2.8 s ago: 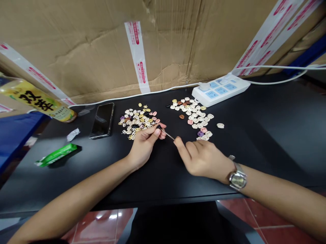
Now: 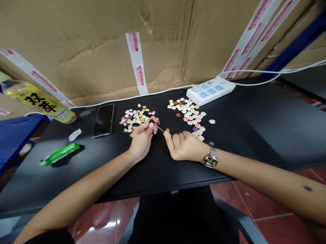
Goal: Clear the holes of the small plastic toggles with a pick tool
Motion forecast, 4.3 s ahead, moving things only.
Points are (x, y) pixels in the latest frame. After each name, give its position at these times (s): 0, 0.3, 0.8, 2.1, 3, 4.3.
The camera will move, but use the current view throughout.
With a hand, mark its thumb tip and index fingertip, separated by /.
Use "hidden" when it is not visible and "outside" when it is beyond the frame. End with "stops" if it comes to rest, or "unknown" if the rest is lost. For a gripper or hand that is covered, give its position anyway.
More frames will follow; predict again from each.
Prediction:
metal pick tool with blue handle: (163, 131) (164, 130) (169, 123) (173, 125) (161, 129) (176, 103)
small black plastic toggle: (152, 121) (151, 122) (152, 117) (156, 121) (150, 120) (166, 125)
left hand: (157, 124)/(157, 129) (156, 124)/(158, 128) (154, 119)/(160, 115) (156, 121)/(160, 119) (152, 119)/(156, 120) (165, 128)/(165, 125)
right hand: (172, 136)/(165, 133) (171, 134)/(167, 134) (173, 126)/(170, 126) (177, 128)/(175, 128) (171, 133)/(164, 130) (180, 113)/(179, 114)

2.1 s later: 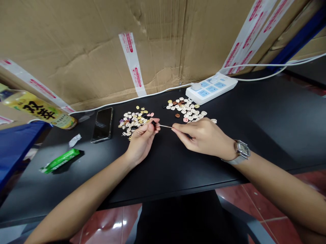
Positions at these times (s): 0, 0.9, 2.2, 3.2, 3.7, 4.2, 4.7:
metal pick tool with blue handle: (171, 127) (159, 132) (173, 105) (170, 126) (172, 121) (172, 120) (172, 124)
small black plastic toggle: (153, 124) (148, 123) (164, 128) (165, 138) hidden hidden hidden
left hand: (154, 124)/(158, 121) (150, 122)/(154, 122) (163, 131)/(163, 127) (168, 144)/(170, 136) (171, 156)/(173, 151) (171, 151)/(175, 140) (168, 146)/(168, 143)
right hand: (175, 131)/(173, 131) (170, 136)/(163, 133) (178, 115)/(177, 116) (168, 137)/(170, 138) (171, 129)/(170, 131) (171, 132)/(170, 132) (169, 137)/(169, 138)

